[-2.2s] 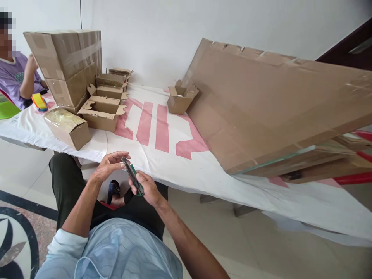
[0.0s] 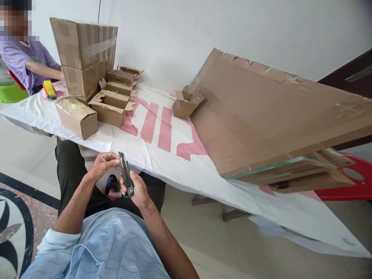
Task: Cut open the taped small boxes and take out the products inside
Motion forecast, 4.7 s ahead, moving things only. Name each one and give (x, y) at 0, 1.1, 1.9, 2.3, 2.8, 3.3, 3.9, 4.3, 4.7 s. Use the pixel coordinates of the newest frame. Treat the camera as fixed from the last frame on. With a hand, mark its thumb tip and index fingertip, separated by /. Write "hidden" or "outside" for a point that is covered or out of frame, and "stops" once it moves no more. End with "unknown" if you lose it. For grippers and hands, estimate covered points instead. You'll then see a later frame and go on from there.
left hand: (123, 162)/(119, 163) (115, 159)/(113, 158) (113, 151)/(109, 162) (113, 151)/(107, 162) (115, 156)/(113, 156) (112, 149)/(107, 159) (114, 155)/(112, 153) (112, 151)/(110, 156) (112, 155)/(111, 151)

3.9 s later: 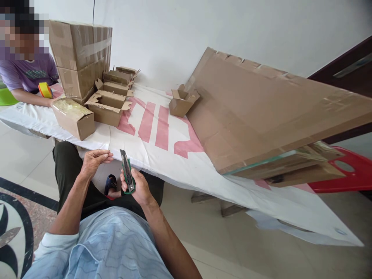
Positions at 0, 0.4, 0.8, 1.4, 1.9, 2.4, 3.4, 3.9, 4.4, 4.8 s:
left hand: (111, 155)/(109, 153) (109, 151)/(108, 156) (109, 155)/(108, 151) (102, 155)/(105, 154) (100, 156)/(104, 153) (105, 155)/(104, 157) (101, 147)/(105, 152) (104, 156)/(105, 151) (113, 156)/(112, 155) (110, 144)/(105, 149)

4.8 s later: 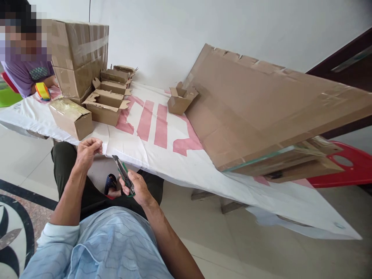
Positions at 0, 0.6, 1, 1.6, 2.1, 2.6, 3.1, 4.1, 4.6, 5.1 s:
green utility knife: (124, 175) (122, 174) (122, 174) (123, 171) (122, 170) (148, 149) (134, 137) (144, 136) (145, 137) (141, 131)
small taped cardboard box: (71, 118) (71, 118) (71, 118) (71, 118) (71, 118) (71, 118) (91, 128) (117, 134) (118, 135) (120, 137)
left hand: (108, 143)/(104, 149) (116, 152)/(111, 157) (114, 153)/(111, 157) (112, 160)/(110, 162) (115, 162)/(110, 163) (94, 150)/(92, 155) (90, 127)/(87, 125) (98, 130)/(98, 129) unknown
right hand: (127, 170)/(120, 177) (125, 168)/(119, 176) (125, 168)/(117, 176) (120, 176)/(121, 170) (123, 173)/(122, 169) (147, 153)/(148, 150) (133, 138)/(133, 142) (143, 136)/(142, 139) (144, 138)/(142, 140) (140, 134)/(138, 133)

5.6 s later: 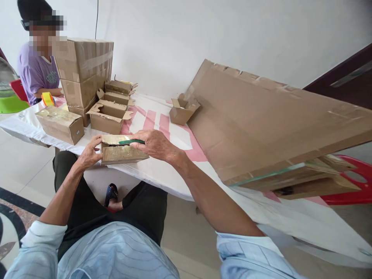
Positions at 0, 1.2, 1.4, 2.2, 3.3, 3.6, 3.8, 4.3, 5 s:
green utility knife: (131, 142) (152, 156) (161, 148) hidden (148, 139) (169, 139) (157, 157) hidden hidden
left hand: (105, 155)/(111, 142) (107, 146)/(108, 137) (108, 149)/(110, 137) (105, 152)/(109, 136) (106, 154)/(111, 137) (106, 150)/(106, 129) (107, 152)/(105, 129) (109, 162)/(108, 130) (107, 165)/(112, 133)
right hand: (132, 143)/(127, 143) (156, 158)/(154, 156) (160, 148)/(157, 146) unknown

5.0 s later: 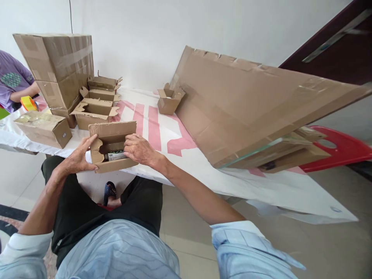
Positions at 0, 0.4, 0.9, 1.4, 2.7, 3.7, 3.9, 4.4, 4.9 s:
small white and green drink carton: (117, 156) (117, 156) (114, 154) (111, 152) (108, 120) (108, 120) (107, 120) (108, 120) (108, 113)
left hand: (97, 167)/(98, 133) (98, 167)/(98, 134) (99, 165)/(98, 132) (98, 160)/(97, 131) (113, 136)/(109, 112) (110, 133)/(110, 118) (110, 134)/(110, 118) (110, 132)/(110, 117) (110, 129)/(110, 107)
right hand: (124, 153)/(124, 155) (126, 150)/(127, 153) (123, 156)/(121, 154) (117, 155)/(113, 151) (111, 129)/(110, 113) (108, 124)/(106, 115) (107, 123)/(106, 116) (108, 122)/(105, 115) (107, 117)/(105, 108)

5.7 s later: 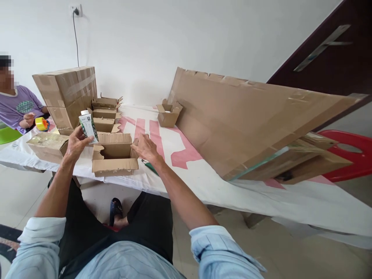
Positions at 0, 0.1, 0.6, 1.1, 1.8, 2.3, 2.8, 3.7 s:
small taped cardboard box: (115, 157) (115, 156) (126, 156) (130, 157) stops
small white and green drink carton: (88, 128) (85, 131) (88, 143) (96, 152) (103, 145) (107, 141) (107, 135) (107, 130)
left hand: (95, 137)/(90, 125) (92, 140)/(87, 128) (93, 151)/(87, 143) (94, 156)/(97, 149) (100, 150)/(104, 147) (105, 144)/(108, 140) (105, 138)/(109, 134) (105, 132)/(106, 129)
right hand: (131, 146)/(135, 138) (132, 150)/(136, 144) (145, 151)/(146, 145) (156, 141)/(153, 147) (156, 154)/(156, 157) stops

